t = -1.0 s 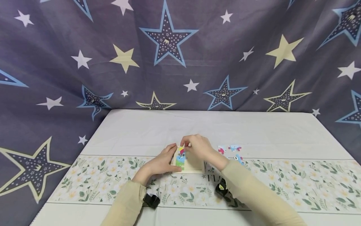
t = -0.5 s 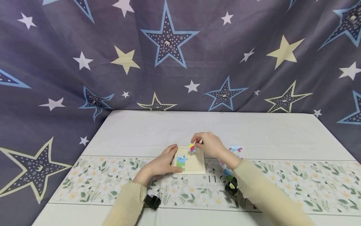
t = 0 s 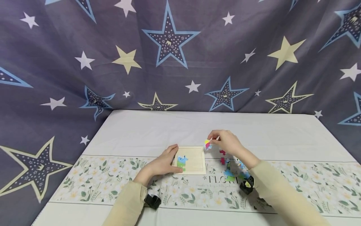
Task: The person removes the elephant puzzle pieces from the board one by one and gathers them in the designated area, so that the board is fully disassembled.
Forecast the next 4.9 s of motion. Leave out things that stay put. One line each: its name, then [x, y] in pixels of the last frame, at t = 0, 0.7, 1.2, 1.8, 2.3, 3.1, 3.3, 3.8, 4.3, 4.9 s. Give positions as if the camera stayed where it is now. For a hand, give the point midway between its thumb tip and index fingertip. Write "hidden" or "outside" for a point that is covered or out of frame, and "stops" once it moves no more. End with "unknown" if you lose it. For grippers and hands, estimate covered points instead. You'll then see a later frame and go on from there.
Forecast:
yellow and pink puzzle piece: [208, 144] [226, 142] [237, 143] [245, 146] [250, 147] [249, 148] [249, 148] [249, 148] [249, 148] hidden
right hand: [205, 141] [223, 139] [235, 139] [242, 141] [246, 142] [245, 144] [245, 145] [245, 144] [245, 143] [229, 139]

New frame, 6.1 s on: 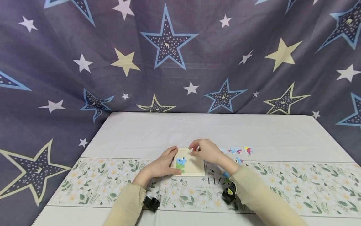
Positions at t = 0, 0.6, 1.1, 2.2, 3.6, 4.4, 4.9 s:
light blue puzzle piece: [181, 161] [181, 161] [180, 161] [181, 160] [195, 155] [214, 153] [227, 154]
right hand: [186, 151] [180, 158] [179, 160] [179, 160] [194, 152] [213, 150] [226, 150]

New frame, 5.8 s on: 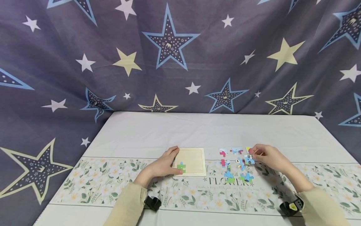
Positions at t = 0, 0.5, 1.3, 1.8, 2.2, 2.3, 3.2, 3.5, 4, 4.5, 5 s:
right hand: [246, 154] [252, 158] [250, 160] [251, 160] [249, 158] [248, 157] [211, 150] [199, 152] [182, 160] [178, 165] [178, 166]

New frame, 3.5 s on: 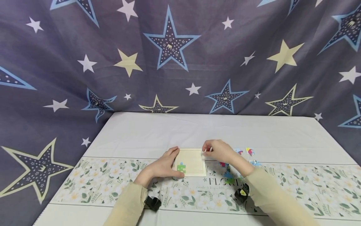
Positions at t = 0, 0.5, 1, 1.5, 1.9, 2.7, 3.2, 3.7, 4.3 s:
green puzzle piece with blue tab: [181, 168] [181, 168] [181, 168] [181, 168] [181, 167] [181, 167] [182, 167] [187, 166] [199, 163]
right hand: [199, 153] [182, 160] [178, 166] [178, 166] [178, 166] [179, 164] [180, 164] [185, 162] [196, 158]

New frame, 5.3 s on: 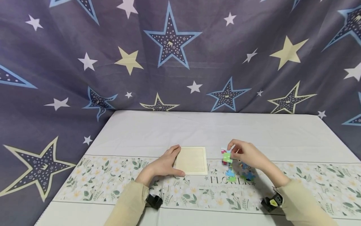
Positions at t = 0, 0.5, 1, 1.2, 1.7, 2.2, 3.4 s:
green puzzle piece with blue tab: [227, 158] [241, 160] [250, 164] [252, 165] [260, 172] [262, 177] [261, 177]
right hand: [225, 152] [237, 153] [247, 157] [250, 159] [255, 165] [256, 169] [255, 170]

